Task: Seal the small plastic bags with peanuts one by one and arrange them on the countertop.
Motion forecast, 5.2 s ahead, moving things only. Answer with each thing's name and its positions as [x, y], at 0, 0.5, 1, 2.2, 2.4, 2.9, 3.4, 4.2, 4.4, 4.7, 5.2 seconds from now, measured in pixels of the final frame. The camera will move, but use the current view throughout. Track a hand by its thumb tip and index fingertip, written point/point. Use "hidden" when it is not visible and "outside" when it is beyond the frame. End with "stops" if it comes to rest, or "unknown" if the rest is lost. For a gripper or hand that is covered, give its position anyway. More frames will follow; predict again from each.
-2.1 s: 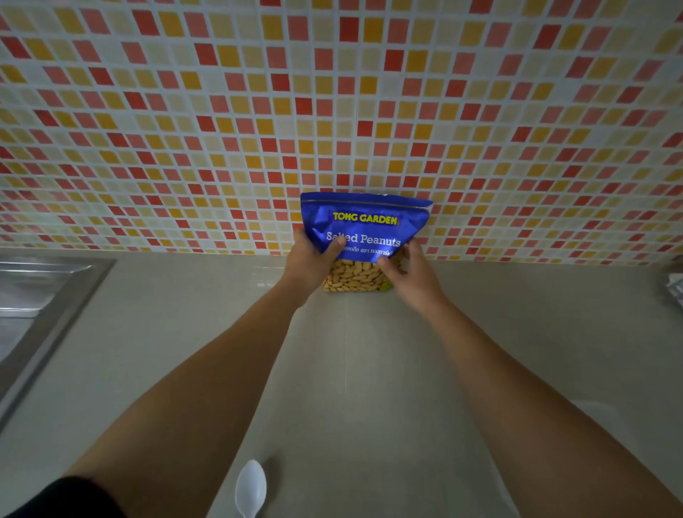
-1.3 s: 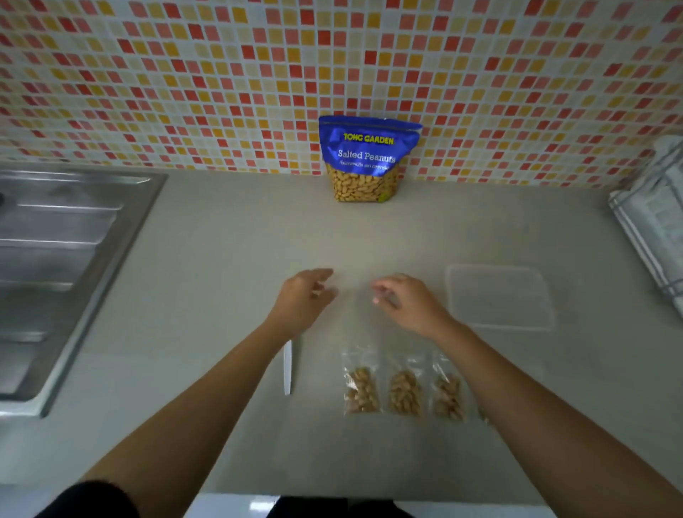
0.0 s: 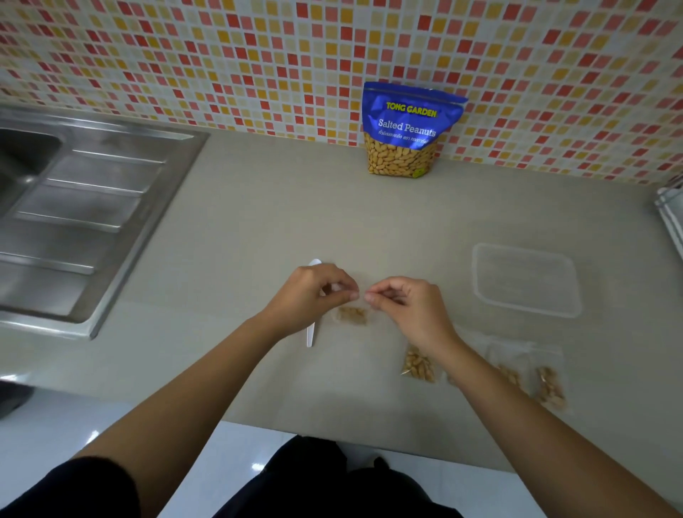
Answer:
small clear bag of peanuts: [352, 311] [368, 221] [388, 223] [360, 363] stops
small clear bag of peanuts: [419, 361] [419, 361] [419, 361] [419, 361] [419, 361] [423, 354] [434, 271] [437, 244] [439, 245] [436, 251] [397, 359]
left hand: [356, 290]/[357, 289] [377, 189]/[373, 191] [377, 172]/[371, 174] [349, 315]/[342, 299] [397, 314]/[396, 299] [419, 331]/[416, 327] [442, 246]/[442, 244] [419, 197]/[414, 198] [418, 193]/[414, 195] [416, 222]/[414, 212] [384, 339]/[375, 329]
right hand: [365, 292]/[366, 288] [385, 194]/[389, 196] [403, 192]/[405, 197] [414, 317]/[410, 310] [441, 331]/[439, 316] [442, 333]/[441, 330] [448, 247]/[450, 244] [436, 209]/[441, 213] [444, 206]/[449, 213] [454, 211]/[459, 218] [404, 336]/[411, 329]

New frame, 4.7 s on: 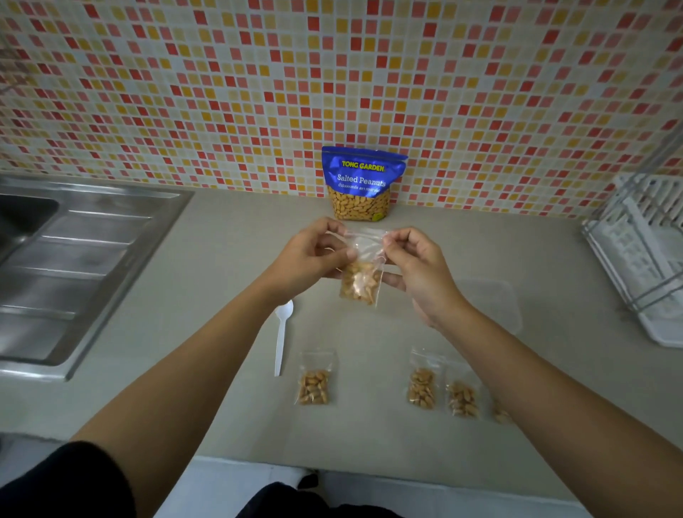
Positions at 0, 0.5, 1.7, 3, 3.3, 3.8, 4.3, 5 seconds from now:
small clear bag of peanuts: [363, 270] [356, 381] stops
small clear bag of peanuts: [423, 381] [423, 381] [429, 382] [367, 248] [374, 230] [395, 360] [393, 383] [394, 383]
left hand: [353, 251]/[350, 243] [345, 363]/[337, 355] [416, 360]/[412, 353] [360, 210]/[355, 208] [356, 205]/[354, 209] [374, 332]/[378, 335] [379, 345]/[372, 333] [448, 363]/[442, 355]
right hand: [381, 240]/[385, 245] [364, 360]/[370, 353] [433, 357]/[430, 354] [375, 223]/[378, 226] [389, 209]/[392, 215] [402, 335]/[407, 334] [406, 357]/[410, 349] [476, 369]/[473, 365]

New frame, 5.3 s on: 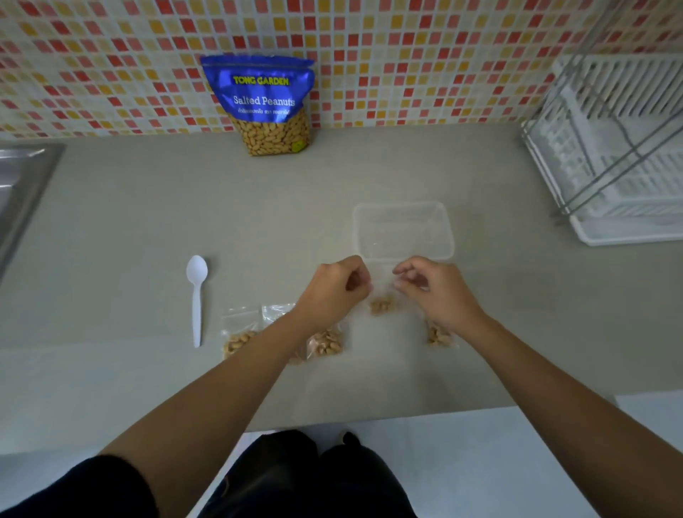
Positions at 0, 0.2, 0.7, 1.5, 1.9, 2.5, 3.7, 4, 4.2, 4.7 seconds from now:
small clear bag of peanuts: [382, 299] [327, 250] [92, 123] [167, 125] [191, 135] [316, 250] [364, 322] stops
small clear bag of peanuts: [439, 330] [439, 330] [439, 330] [439, 330] [439, 330] [439, 330] [439, 322] [431, 315] [399, 289] [178, 156]
left hand: [365, 284]/[362, 282] [318, 232]/[323, 223] [175, 91]/[176, 84] [202, 81]/[202, 85] [194, 84]/[191, 88] [302, 237]/[301, 230] [427, 308]/[410, 284] [420, 301]/[417, 287] [375, 257]/[381, 264] [216, 131]/[216, 116]
right hand: [392, 280]/[392, 273] [351, 228]/[352, 224] [186, 83]/[193, 85] [212, 88]/[209, 96] [221, 93]/[217, 98] [332, 229]/[338, 216] [438, 300]/[449, 289] [432, 292]/[434, 291] [406, 253]/[406, 255] [232, 113]/[234, 108]

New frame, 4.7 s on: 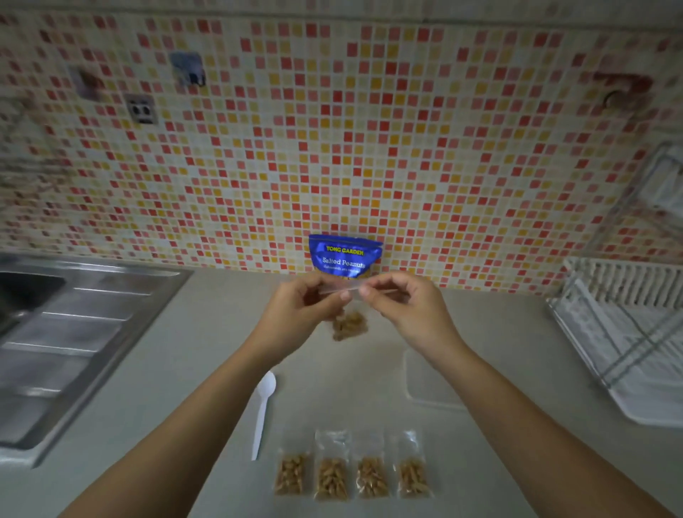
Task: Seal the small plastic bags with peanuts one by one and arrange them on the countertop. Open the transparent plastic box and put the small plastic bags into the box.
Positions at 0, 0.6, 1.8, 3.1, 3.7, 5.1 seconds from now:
small clear bag of peanuts: [349, 317] [319, 308] [355, 309] [442, 479] stops
transparent plastic box: [435, 380] [435, 380] [435, 380] [435, 380] [361, 375] [355, 385]
transparent plastic lid: [437, 377] [437, 377] [437, 377] [437, 377] [361, 373] [356, 381]
left hand: [347, 298]/[351, 291] [332, 275]/[332, 275] [353, 303]/[350, 293] [403, 383]/[391, 378] [324, 383]/[327, 376] [319, 391]/[314, 364]
right hand: [359, 291]/[362, 289] [337, 279]/[339, 283] [375, 286]/[377, 286] [490, 394]/[503, 393] [389, 383]/[400, 381] [385, 391]/[389, 376]

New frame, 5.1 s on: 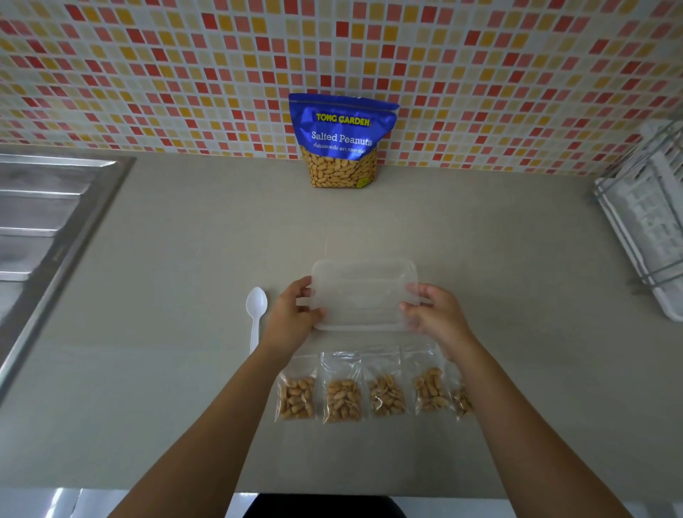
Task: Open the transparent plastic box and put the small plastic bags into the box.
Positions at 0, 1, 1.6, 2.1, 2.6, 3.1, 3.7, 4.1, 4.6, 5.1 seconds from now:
small clear bag of peanuts: [296, 390] [296, 390] [296, 390] [296, 390] [296, 390] [296, 390] [296, 390] [296, 390] [300, 391] [329, 304]
transparent plastic lid: [365, 294] [363, 298] [364, 298] [364, 294] [359, 277] [328, 222] [354, 237] stops
left hand: [322, 310]/[312, 277] [323, 318]/[328, 262] [316, 314]/[321, 274] [313, 301]/[323, 272] [308, 294]/[306, 271] [287, 234]/[276, 213] [308, 229]/[303, 218] [292, 250]/[294, 241] [293, 383]/[276, 374] [319, 298]/[317, 289]
right hand: [400, 305]/[404, 286] [402, 283]/[403, 288] [455, 269]/[405, 289] [405, 311]/[410, 282] [408, 308]/[409, 285] [406, 307]/[407, 283] [406, 300]/[405, 283] [399, 288]/[412, 283] [407, 301]/[409, 305] [410, 300]/[412, 307]

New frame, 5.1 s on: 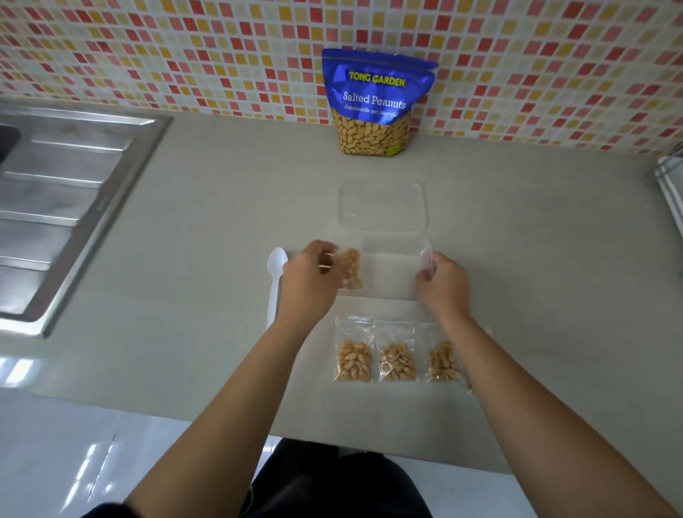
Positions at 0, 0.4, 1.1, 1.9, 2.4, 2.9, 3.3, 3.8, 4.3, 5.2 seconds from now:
small clear bag of peanuts: [354, 352] [354, 352] [354, 352] [350, 350] [368, 276] [372, 276] [371, 275] [371, 275] hidden hidden
small clear bag of peanuts: [396, 354] [396, 354] [396, 354] [391, 353] [395, 280] [398, 280] [401, 279] [401, 279] hidden hidden
small clear bag of peanuts: [442, 356] [442, 356] [442, 356] [442, 356] [442, 356] [442, 356] [442, 356] [455, 364] [366, 268] [360, 271]
small clear bag of peanuts: [480, 367] [480, 367] [480, 367] [480, 367] [480, 367] [480, 367] [480, 367] [489, 376] [402, 269] [394, 277]
left hand: [337, 258]/[337, 250] [344, 260]/[348, 241] [340, 303]/[335, 298] [353, 357]/[351, 323] [368, 280]/[366, 258] [365, 276]/[366, 258] [431, 335]/[419, 317] [455, 374]/[455, 347] [355, 266]/[357, 250] [337, 221]/[339, 219]
right hand: [431, 272]/[432, 278] [429, 272]/[429, 273] [411, 312]/[422, 302] [399, 352]/[395, 329] [403, 283]/[405, 263] [392, 280]/[405, 265] [491, 345]/[509, 335] [483, 370]/[487, 364] [399, 271]/[408, 259] [412, 229]/[418, 221]

